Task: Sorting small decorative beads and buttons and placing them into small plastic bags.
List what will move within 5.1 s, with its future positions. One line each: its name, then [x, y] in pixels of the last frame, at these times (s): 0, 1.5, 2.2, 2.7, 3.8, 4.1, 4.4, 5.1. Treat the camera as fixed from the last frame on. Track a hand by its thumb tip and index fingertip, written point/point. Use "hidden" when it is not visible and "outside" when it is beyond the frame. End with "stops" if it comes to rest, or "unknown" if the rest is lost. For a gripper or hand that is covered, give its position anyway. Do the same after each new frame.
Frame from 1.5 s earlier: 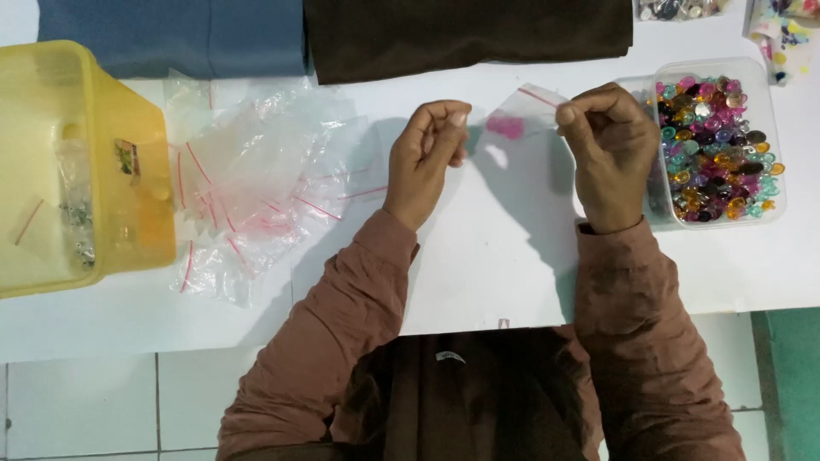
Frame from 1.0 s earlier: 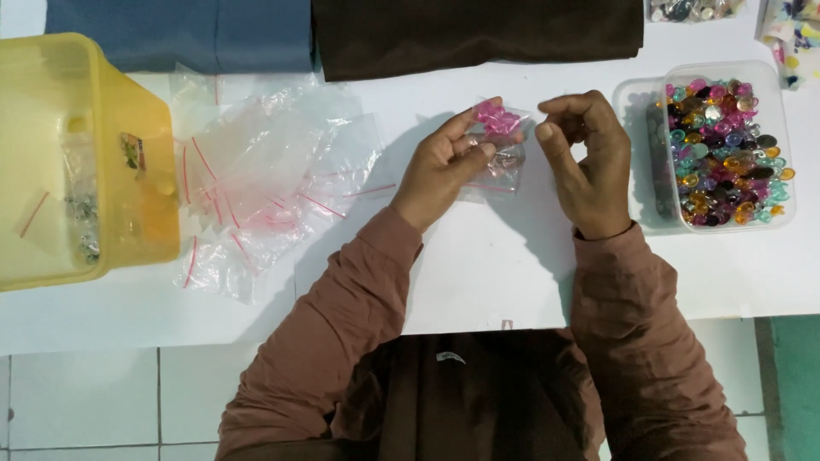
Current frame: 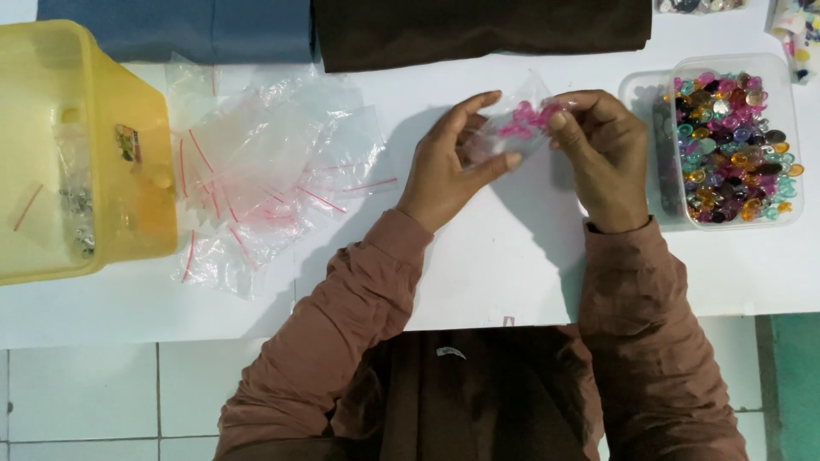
small zip bag of pink buttons: [519, 124] [515, 138] [516, 117] [513, 168] [512, 168] [530, 119] [526, 123] [91, 179]
left hand: [518, 156]/[494, 94] [502, 151]/[504, 131] [502, 150]/[498, 120] [493, 156]/[501, 121] [497, 157]/[496, 123] [500, 139]/[498, 122] [505, 151]/[497, 124] [58, 207]/outside
right hand: [553, 114]/[551, 108] [522, 147]/[542, 92] [502, 160]/[514, 117] [510, 156]/[516, 148] [515, 153]/[526, 124] [512, 142]/[518, 136] [539, 115]/[530, 116] [151, 156]/[78, 83]

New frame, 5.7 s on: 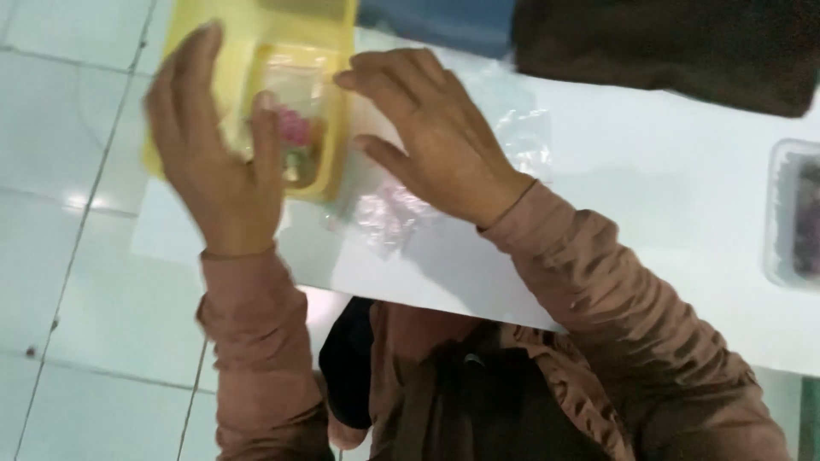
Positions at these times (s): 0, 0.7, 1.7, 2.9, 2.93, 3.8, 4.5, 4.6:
left hand: [260, 94]/[212, 32] [766, 268]/outside [781, 201]/[816, 175] [754, 185]/[776, 178] [755, 186]/[776, 178] outside outside/[816, 232] outside/[816, 232]
right hand: [363, 140]/[342, 77] outside outside outside outside outside outside outside

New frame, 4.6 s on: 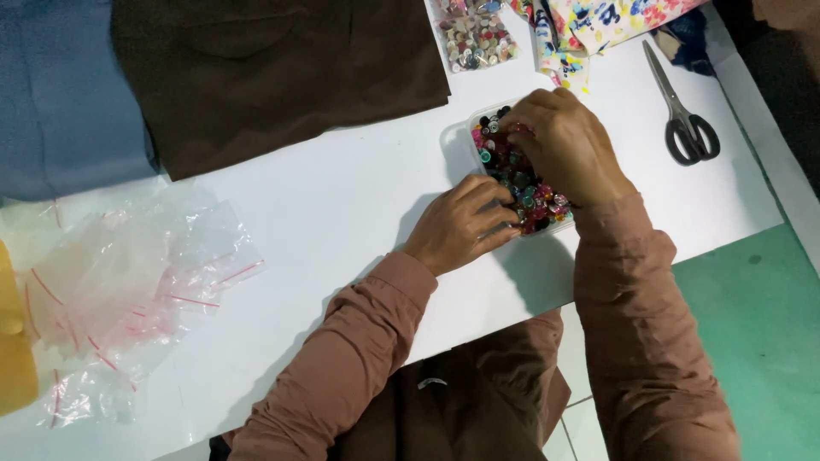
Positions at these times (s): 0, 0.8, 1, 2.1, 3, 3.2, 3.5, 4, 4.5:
left hand: [517, 230]/[513, 219] [502, 149]/[513, 142] [497, 135]/[490, 136] [517, 166]/[508, 151] [528, 150]/[534, 138] [515, 200]/[514, 181] [512, 194]/[510, 182] [508, 131]/[535, 139] [518, 150]/[534, 124]
right hand: [508, 139]/[507, 125] [553, 156]/[547, 141] [537, 155]/[529, 146] [554, 188]/[563, 167] [581, 164]/[560, 157] [532, 193]/[532, 174] [576, 157]/[559, 161] [554, 196]/[556, 179] [610, 153]/[587, 151]

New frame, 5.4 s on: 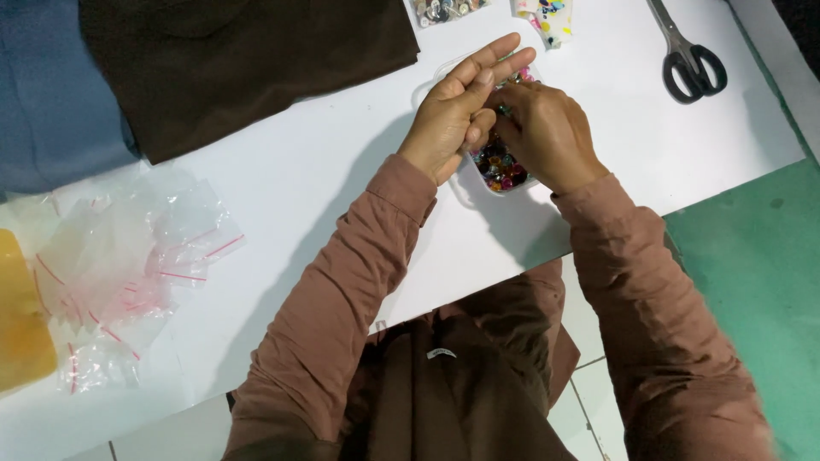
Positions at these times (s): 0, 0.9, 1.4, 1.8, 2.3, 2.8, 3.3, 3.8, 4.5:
handful of silver-grey buttons: hidden hidden [354, 164] [355, 160] [343, 173] [353, 176] stops
left hand: [487, 72]/[514, 43] [338, 143]/[354, 116] [313, 154]/[330, 124] [293, 145]/[312, 114] [339, 176]/[331, 137] [347, 187]/[346, 154] [340, 182]/[348, 157] [341, 188]/[352, 154] [333, 192]/[328, 179]
right hand: [506, 123]/[493, 113] [505, 103]/[505, 105] [351, 165]/[332, 151] [379, 165]/[341, 147] [364, 165]/[348, 157] [370, 149]/[362, 146] [359, 180]/[357, 171] [366, 174]/[361, 171] [364, 172]/[356, 170]

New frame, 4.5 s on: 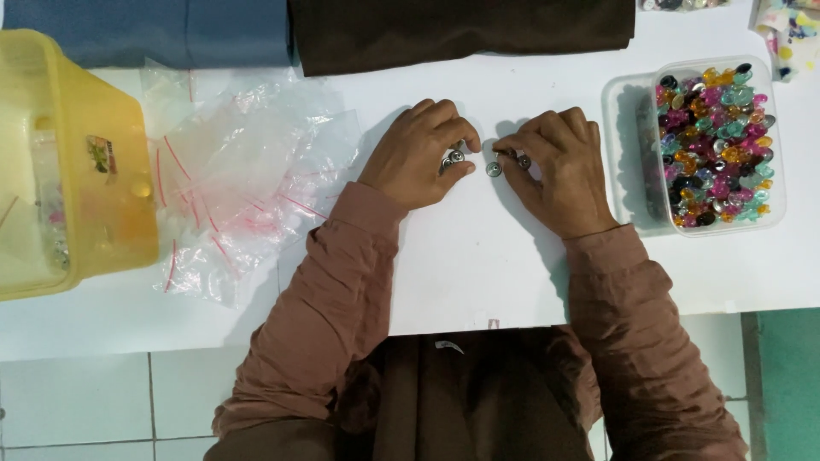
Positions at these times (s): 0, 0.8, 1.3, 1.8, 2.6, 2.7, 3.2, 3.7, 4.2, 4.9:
handful of silver-grey buttons: [495, 163] [498, 151] [489, 154] [481, 147] [494, 143] [496, 143] [489, 142] [472, 145] [511, 139] [500, 142]
left hand: [466, 166]/[469, 151] [487, 173]/[493, 133] [471, 170]/[476, 142] [481, 168]/[486, 124] [482, 150]/[486, 139] [478, 152]/[486, 132] [475, 155]/[490, 121] [469, 180]/[474, 104] [470, 154]/[472, 129] [482, 153]/[490, 116]
right hand: [507, 153]/[502, 150] [522, 163]/[531, 144] [495, 158]/[503, 144] [499, 146]/[503, 131] [534, 143]/[532, 137] [517, 152]/[518, 134] [514, 145]/[506, 134] [490, 156]/[472, 142] [521, 156]/[520, 120] [516, 156]/[517, 130]

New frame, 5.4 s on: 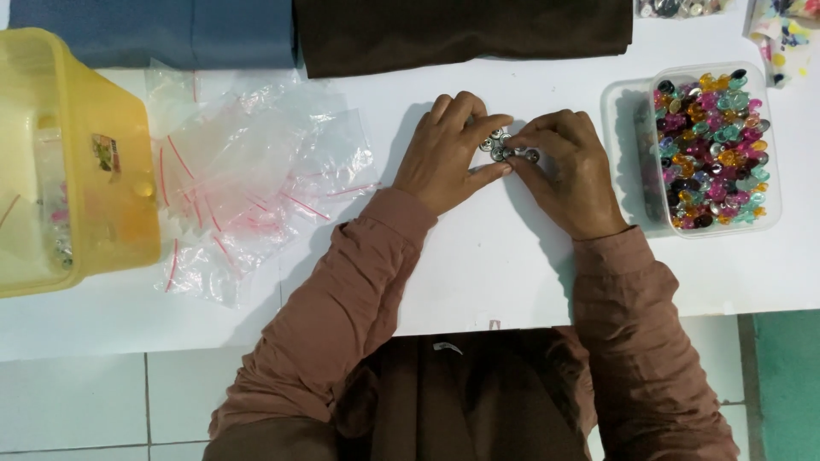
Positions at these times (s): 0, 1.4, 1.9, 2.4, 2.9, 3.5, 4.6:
left hand: [505, 165]/[507, 122] [497, 158]/[503, 126] [492, 153]/[494, 129] [492, 154]/[496, 130] [489, 157]/[496, 124] [488, 157]/[493, 125] [493, 151]/[490, 131]
right hand: [510, 157]/[510, 144] [533, 147]/[528, 132] [537, 158]/[545, 146] [536, 156]/[535, 146] [546, 139]/[537, 121] [531, 151]/[530, 122] [520, 153]/[522, 130]

